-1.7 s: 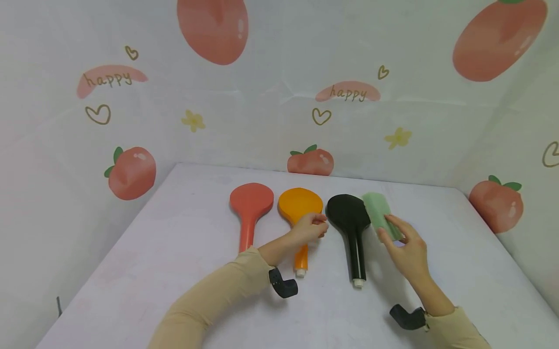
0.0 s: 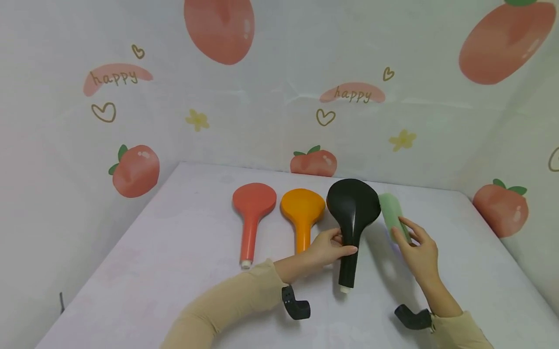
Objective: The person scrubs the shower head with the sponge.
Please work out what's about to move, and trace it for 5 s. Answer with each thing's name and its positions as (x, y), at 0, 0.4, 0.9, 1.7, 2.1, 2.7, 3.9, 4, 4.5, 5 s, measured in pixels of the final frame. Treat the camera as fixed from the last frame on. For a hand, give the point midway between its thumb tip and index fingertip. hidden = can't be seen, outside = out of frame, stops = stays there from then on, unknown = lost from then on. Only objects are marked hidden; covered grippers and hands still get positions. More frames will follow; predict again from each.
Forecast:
black shower head: (352, 220) (328, 213) (306, 218) (306, 220) (305, 232) (307, 222) (309, 223) (310, 223) (314, 228) (316, 228)
green sponge: (394, 217) (380, 208) (329, 211) (350, 198) (316, 218) (344, 195) (340, 190) (346, 188) (334, 182) (345, 175)
left hand: (351, 244) (328, 239) (306, 242) (304, 249) (305, 251) (305, 252) (304, 253) (304, 253) (309, 254) (308, 255)
right hand: (397, 224) (383, 219) (334, 231) (349, 213) (322, 235) (344, 209) (341, 204) (347, 200) (335, 196) (341, 187)

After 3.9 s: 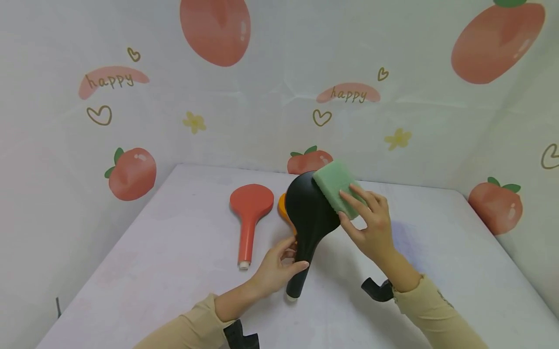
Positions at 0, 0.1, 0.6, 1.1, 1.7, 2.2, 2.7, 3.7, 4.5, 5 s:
green sponge: (339, 189) (345, 187) (334, 181) (343, 174) (321, 185) (311, 196) (317, 201) (316, 217) (336, 201) (328, 207)
right hand: (340, 202) (346, 198) (334, 195) (340, 186) (322, 201) (312, 215) (318, 220) (321, 236) (337, 222) (331, 228)

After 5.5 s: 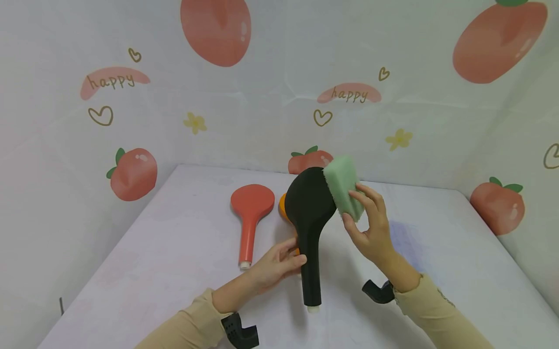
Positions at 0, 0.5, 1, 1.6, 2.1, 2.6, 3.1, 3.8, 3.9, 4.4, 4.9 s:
black shower head: (309, 221) (305, 214) (303, 209) (305, 210) (309, 211) (306, 209) (312, 213) (314, 215) (314, 215) (313, 217) (311, 220)
green sponge: (343, 188) (342, 193) (347, 193) (353, 186) (357, 181) (360, 186) (353, 180) (347, 184) (350, 184) (340, 187) (332, 193)
left hand: (309, 248) (305, 244) (299, 240) (296, 239) (294, 237) (287, 237) stops
right hand: (346, 205) (346, 209) (355, 203) (363, 193) (370, 186) (373, 188) (369, 184) (355, 194) (357, 192) (343, 201) (330, 210)

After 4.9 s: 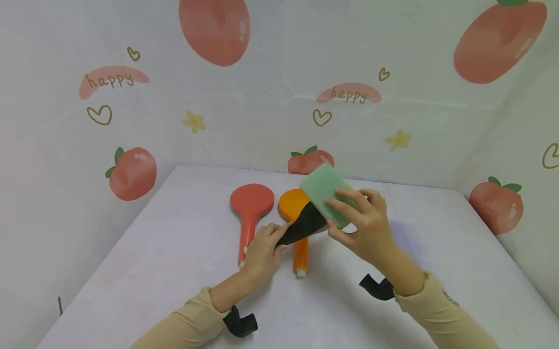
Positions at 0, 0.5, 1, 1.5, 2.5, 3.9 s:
black shower head: (309, 221) (307, 224) (324, 212) (301, 219) (306, 225) (313, 236)
green sponge: (329, 195) (323, 198) (302, 219) (320, 216) (328, 208) (332, 193)
left hand: (286, 236) (286, 237) (287, 242) (290, 236) (310, 252) (309, 258)
right hand: (327, 211) (320, 216) (301, 240) (322, 237) (329, 230) (329, 210)

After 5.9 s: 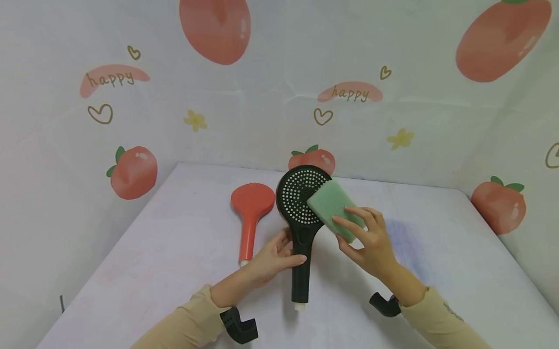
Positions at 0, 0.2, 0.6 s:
green sponge: (335, 209) (330, 219) (327, 227)
right hand: (336, 228) (331, 238) (330, 247)

